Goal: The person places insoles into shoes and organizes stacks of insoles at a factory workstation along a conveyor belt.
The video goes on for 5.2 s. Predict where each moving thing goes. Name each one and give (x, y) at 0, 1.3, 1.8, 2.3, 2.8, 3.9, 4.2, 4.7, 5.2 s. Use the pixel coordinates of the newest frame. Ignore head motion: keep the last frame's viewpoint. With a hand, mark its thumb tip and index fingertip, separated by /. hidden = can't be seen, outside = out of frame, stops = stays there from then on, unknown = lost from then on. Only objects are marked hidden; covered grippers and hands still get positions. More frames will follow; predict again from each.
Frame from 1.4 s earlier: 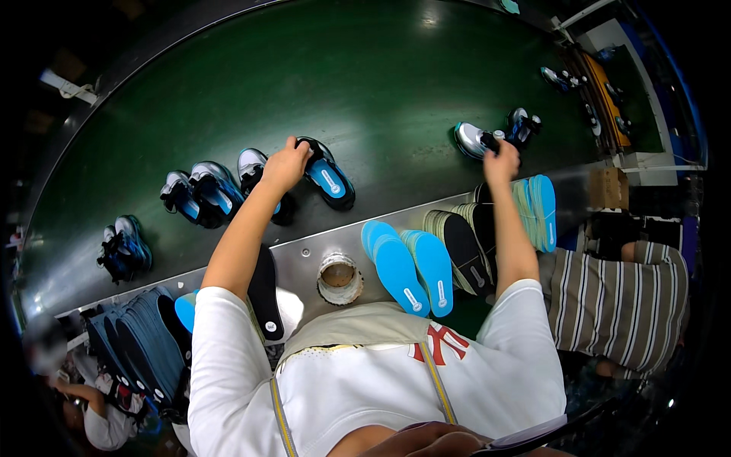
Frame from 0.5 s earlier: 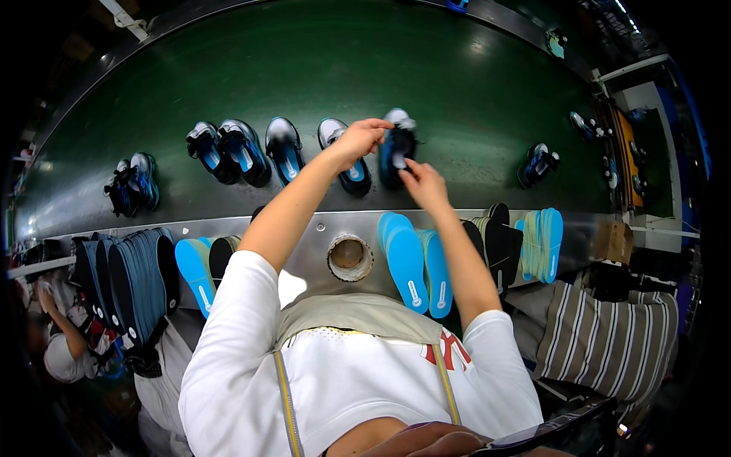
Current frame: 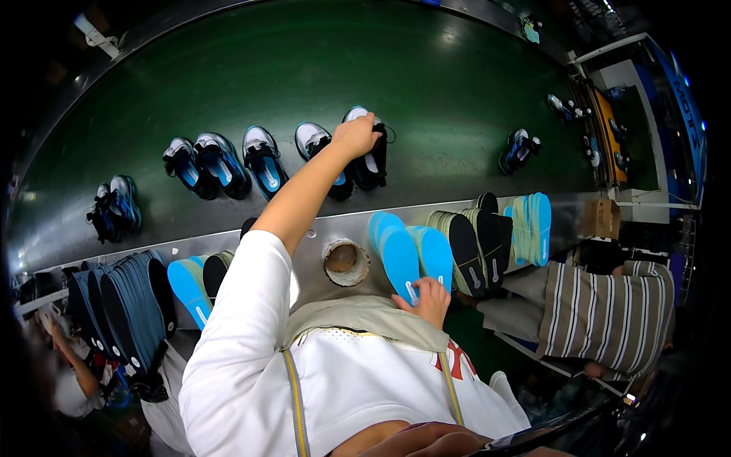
silver, black and blue sneaker: (367, 151) (378, 162) (375, 161) (374, 163) (367, 161) (362, 162) (352, 155) stops
silver, black and blue sneaker: (519, 151) (519, 151) (519, 151) (519, 151) (519, 151) (415, 151) (408, 154) (398, 156) (402, 157)
blue insole: (401, 263) (385, 161) (380, 162) (380, 163) (381, 165) (385, 169) (375, 181) stops
blue insole: (435, 258) (435, 258) (435, 258) (435, 258) (435, 258) (435, 258) (479, 254) (490, 209) (418, 153)
left hand: (382, 135)/(370, 119) (385, 135)/(368, 140) (384, 135)/(369, 143) (380, 134)/(369, 142) (375, 144)/(368, 130) (355, 121)/(356, 129) (400, 123)/(394, 123) (411, 138)/(401, 125) (415, 135)/(403, 126)
right hand: (397, 300)/(417, 285) (391, 185)/(396, 177) (386, 174)/(386, 175) (383, 177)/(383, 174) (373, 192)/(379, 178) (413, 185)/(414, 174) (453, 254)/(463, 237) (481, 247)/(483, 235) (414, 169)/(414, 169)

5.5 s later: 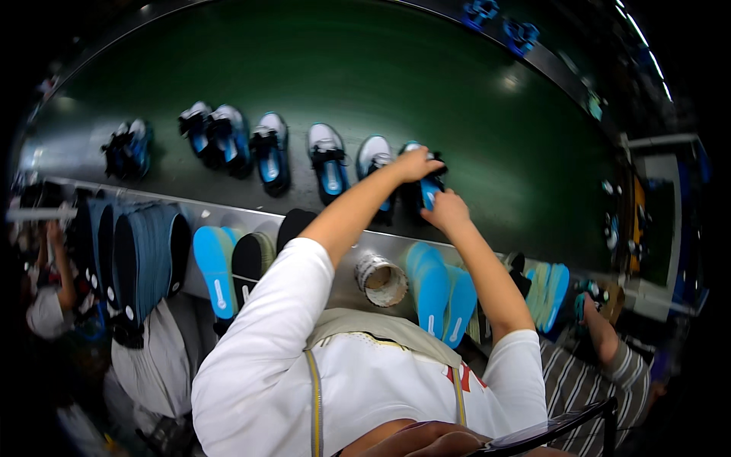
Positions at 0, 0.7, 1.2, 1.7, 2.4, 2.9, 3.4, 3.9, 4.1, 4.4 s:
blue insole: (429, 192) hidden hidden (419, 188) stops
left hand: (441, 166)/(427, 156) (444, 163)/(427, 164) (434, 162)/(437, 155) (422, 169)/(424, 160) (405, 167)/(405, 163) (424, 250)/(433, 242) (421, 290)/(429, 277) (398, 291)/(401, 272) (295, 295)/(280, 282) (214, 333)/(211, 324)
right hand: (425, 213)/(438, 201) (431, 196)/(432, 195) (427, 197)/(430, 197) (418, 223)/(420, 199) (436, 314)/(443, 305) (436, 311)/(444, 302) (444, 308)/(452, 299) (450, 305)/(458, 296) (452, 306)/(460, 297) (498, 305)/(498, 281)

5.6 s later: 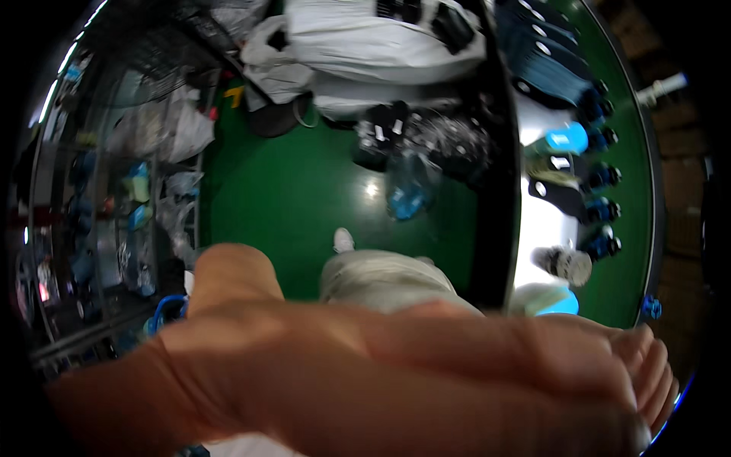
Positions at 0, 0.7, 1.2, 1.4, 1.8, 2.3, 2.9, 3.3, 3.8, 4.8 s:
stack of black insoles with green edges: hidden (373, 132) (373, 132) (373, 132) (373, 132) (373, 132) (373, 134) (374, 133) (423, 124) (606, 250)
stack of black insoles with green edges: hidden (391, 126) (391, 126) (391, 126) (391, 126) (391, 126) (393, 130) (391, 128) (461, 144) (591, 349)
left hand: outside (74, 336)/(73, 332) (94, 420)/(99, 425) (111, 421)/(137, 431) (259, 336)/(307, 334) (363, 144)/(366, 154) (374, 147)/(371, 153) (378, 146)/(380, 156) (415, 149)/(412, 135) (598, 235)/(600, 251)

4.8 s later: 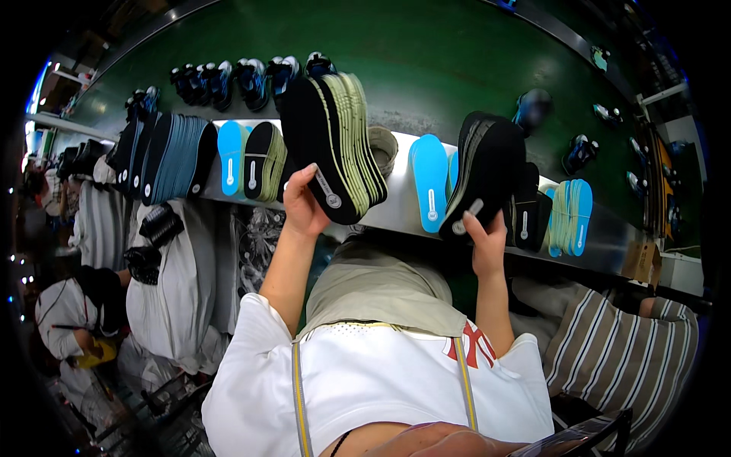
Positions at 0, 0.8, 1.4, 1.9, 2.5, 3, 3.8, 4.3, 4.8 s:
stack of black insoles with green edges: (331, 146) (391, 60) (408, 82) (422, 85) (423, 96) (404, 85) (422, 91) (420, 66) (420, 84)
stack of black insoles with green edges: (485, 174) (410, 67) (415, 80) (443, 90) (442, 107) (434, 98) (440, 104) (447, 76) (442, 95)
left hand: (307, 166)/(339, 147) (385, 56)/(399, 64) (415, 90)/(410, 101) (423, 93)/(413, 96) (427, 111)/(411, 84) (409, 116)/(408, 103) (418, 109)/(407, 93) (417, 99)/(411, 69) (419, 118)/(408, 85)
right hand: (464, 215)/(477, 191) (417, 83)/(413, 80) (423, 104)/(438, 81) (439, 99)/(458, 93) (432, 106)/(448, 107) (424, 121)/(458, 88) (427, 111)/(443, 109) (431, 95)/(462, 77) (427, 111)/(449, 101)

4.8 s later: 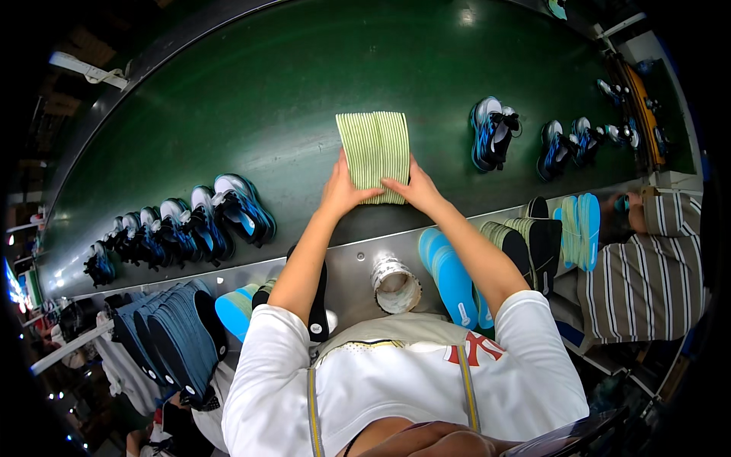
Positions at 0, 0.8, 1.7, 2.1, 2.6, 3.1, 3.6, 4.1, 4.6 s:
stack of black insoles with green edges: (363, 155) (357, 162) (454, 246) (481, 276) (477, 277) (483, 277) (485, 283) (477, 295) hidden
stack of black insoles with green edges: (393, 154) (388, 171) (476, 243) (494, 268) (490, 268) (496, 266) (500, 271) (506, 282) hidden
black smartphone: hidden hidden (572, 251) (544, 233) (568, 257) (526, 213) stops
thin rubber band: hidden hidden hidden hidden (550, 227) (550, 227) (548, 227) (587, 292) (571, 321)
left hand: (377, 192)/(348, 152) (372, 213)/(327, 159) (443, 267)/(456, 211) (471, 287)/(483, 245) (466, 291)/(478, 249) (472, 292)/(485, 249) (472, 312)/(487, 260) (463, 340)/(482, 287) unknown
right hand: (383, 184)/(402, 150) (415, 207)/(421, 172) (569, 265)/(577, 258) (535, 259)/(556, 247) (572, 275)/(574, 265) (540, 232)/(538, 227) (539, 237)/(542, 233) (575, 277)/(573, 270) (560, 286)/(555, 277)

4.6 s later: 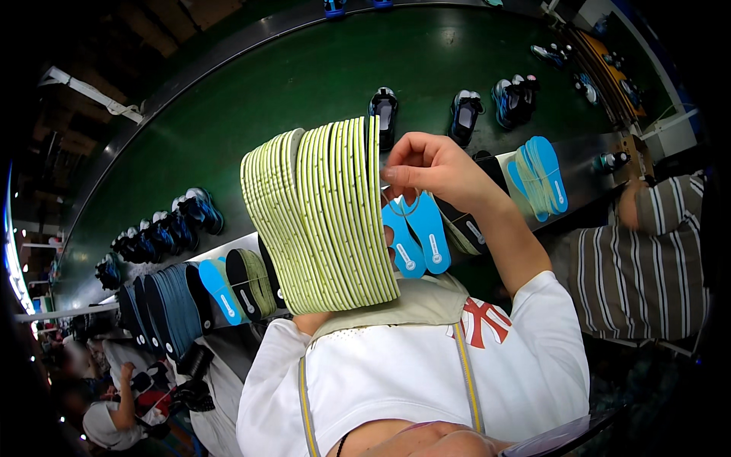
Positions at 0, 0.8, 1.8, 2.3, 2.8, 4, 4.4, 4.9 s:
silver, black and blue sneaker: (384, 114) (384, 114) (384, 114) (384, 114) (384, 114) (384, 114) (384, 114) (361, 121)
blue insole: (400, 238) (400, 238) (400, 238) (400, 238) (400, 238) (400, 238) (400, 238) (421, 210)
stack of black insoles with green edges: hidden hidden (350, 202) (445, 176) (530, 165) (522, 181) (530, 176) (530, 176)
stack of black insoles with green edges: hidden hidden (362, 204) (446, 181) hidden hidden hidden hidden
black smartphone: (472, 183) (472, 183) (472, 183) (489, 172) (520, 208) hidden hidden hidden
thin rubber band: (401, 201) (518, 159) (346, 197) (447, 162) (527, 151) (521, 174) (527, 171) (527, 171)
right hand: (389, 174)/(394, 174) (515, 170)/(544, 105) (503, 179)/(503, 170) (487, 194)/(501, 179) (513, 213)/(524, 198) (522, 168)/(510, 167) (553, 162)/(553, 157) (425, 246)/(442, 232)

